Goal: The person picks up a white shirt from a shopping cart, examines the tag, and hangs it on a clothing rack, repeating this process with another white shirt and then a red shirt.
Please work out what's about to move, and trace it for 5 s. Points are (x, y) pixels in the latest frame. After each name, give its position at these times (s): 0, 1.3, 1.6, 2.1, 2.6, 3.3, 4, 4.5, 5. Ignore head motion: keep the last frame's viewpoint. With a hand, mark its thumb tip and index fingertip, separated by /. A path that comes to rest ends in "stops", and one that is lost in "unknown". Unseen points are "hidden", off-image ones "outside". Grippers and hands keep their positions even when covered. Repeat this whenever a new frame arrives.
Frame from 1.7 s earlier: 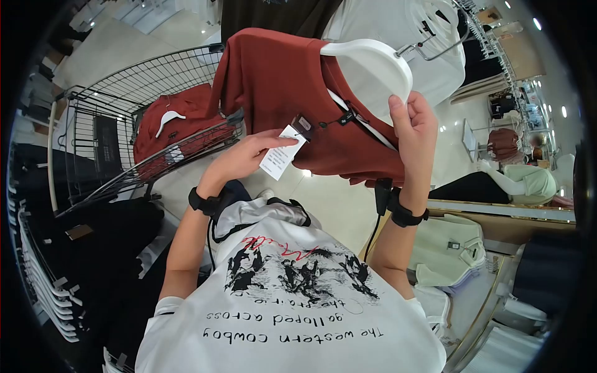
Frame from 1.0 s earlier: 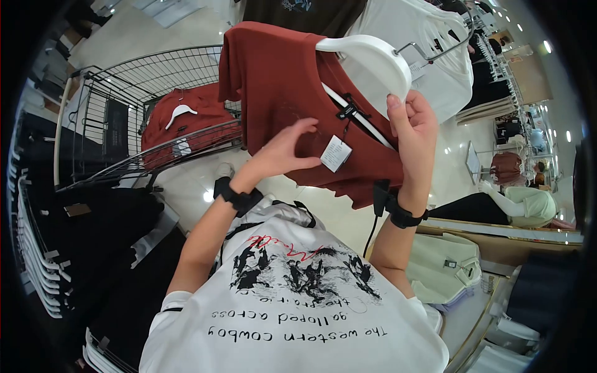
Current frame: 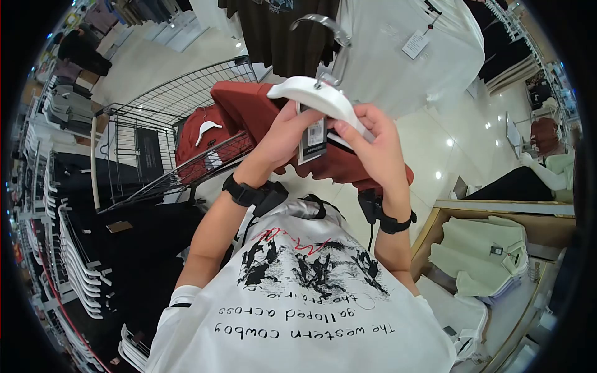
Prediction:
red T-shirt on white hanger: (312, 138) (292, 151) (298, 155) (311, 155) (295, 141) (287, 77) (291, 26) (291, 109) (309, 111)
left hand: (323, 108)/(330, 84) (345, 137)/(346, 101) (349, 142)/(344, 100) (360, 121)/(362, 133) (339, 116)/(341, 111) (241, 91)/(230, 80) (258, 73)/(254, 45) (263, 169)/(270, 165) (268, 177)/(273, 177)
right hand: (338, 123)/(342, 119) (319, 149)/(324, 140) (324, 153)/(331, 144) (343, 145)/(350, 138) (330, 132)/(339, 127) (367, 46)/(370, 46) outside unknown

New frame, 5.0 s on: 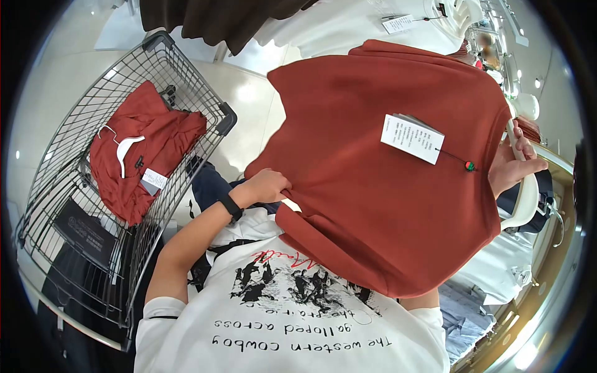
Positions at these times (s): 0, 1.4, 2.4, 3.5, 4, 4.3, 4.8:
red T-shirt on white hanger: (382, 168) (429, 249) (435, 199) (421, 193) (413, 213) (410, 213) (421, 220)
left hand: (287, 197)/(285, 191) (391, 220)/(390, 205) (304, 77)/(304, 72) (405, 107)/(404, 101) (433, 205)/(433, 180) (386, 213)/(388, 185) (345, 199)/(357, 176)
right hand: (544, 176)/(520, 145) (496, 257)/(484, 243) (533, 222)/(524, 216) (496, 161)/(485, 145) (421, 183)/(432, 179) (447, 208)/(451, 194) (480, 228)/(481, 213)

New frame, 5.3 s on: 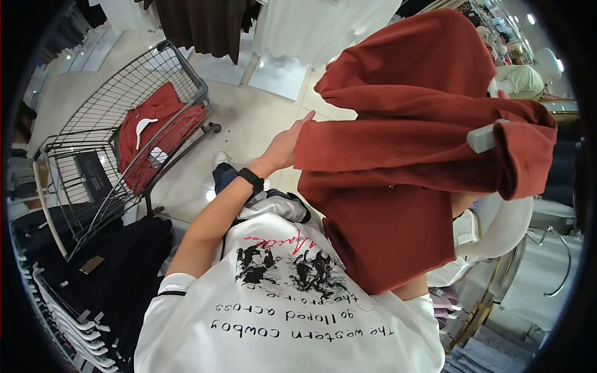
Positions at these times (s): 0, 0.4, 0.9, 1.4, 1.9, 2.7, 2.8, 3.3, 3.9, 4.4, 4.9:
red T-shirt on white hanger: (406, 159) (361, 149) (341, 141) (316, 133) (304, 124) (287, 64) (284, 53) (304, 2) outside outside outside
left hand: (312, 147)/(313, 112) (258, 97)/(279, 90) (326, 112)/(318, 52) (289, 79)/(281, 69) (247, 104)/(263, 109) (249, 24)/(251, 14) (259, 9)/outside outside outside outside outside
right hand: (513, 122)/(503, 98) (461, 99)/(454, 79) (385, 78)/(383, 59) (315, 66)/(318, 56) (357, 40)/(367, 47) (320, 3)/outside outside outside outside outside outside

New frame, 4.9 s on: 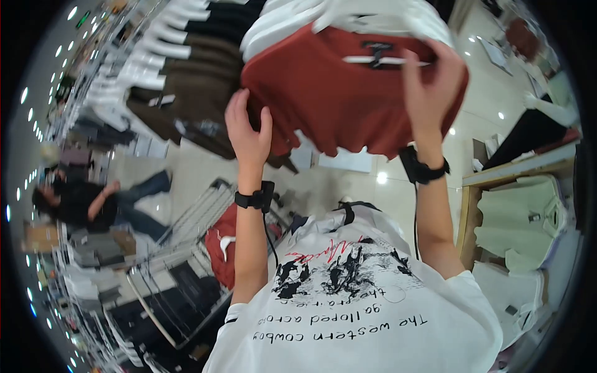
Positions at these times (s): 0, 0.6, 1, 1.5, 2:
red T-shirt on white hanger: (345, 98) (344, 133) stops
red T-shirt on white hanger: (224, 244) (224, 244) (224, 244) (235, 238) (231, 240)
left hand: (266, 109)/(249, 91) (226, 282)/(224, 280) (223, 252)/(225, 250) (229, 246)/(224, 243) (231, 255)/(229, 251)
right hand: (408, 52)/(426, 41) (276, 254)/(276, 241) (313, 286)/(319, 276) (320, 303)/(328, 296) (316, 301)/(323, 293)

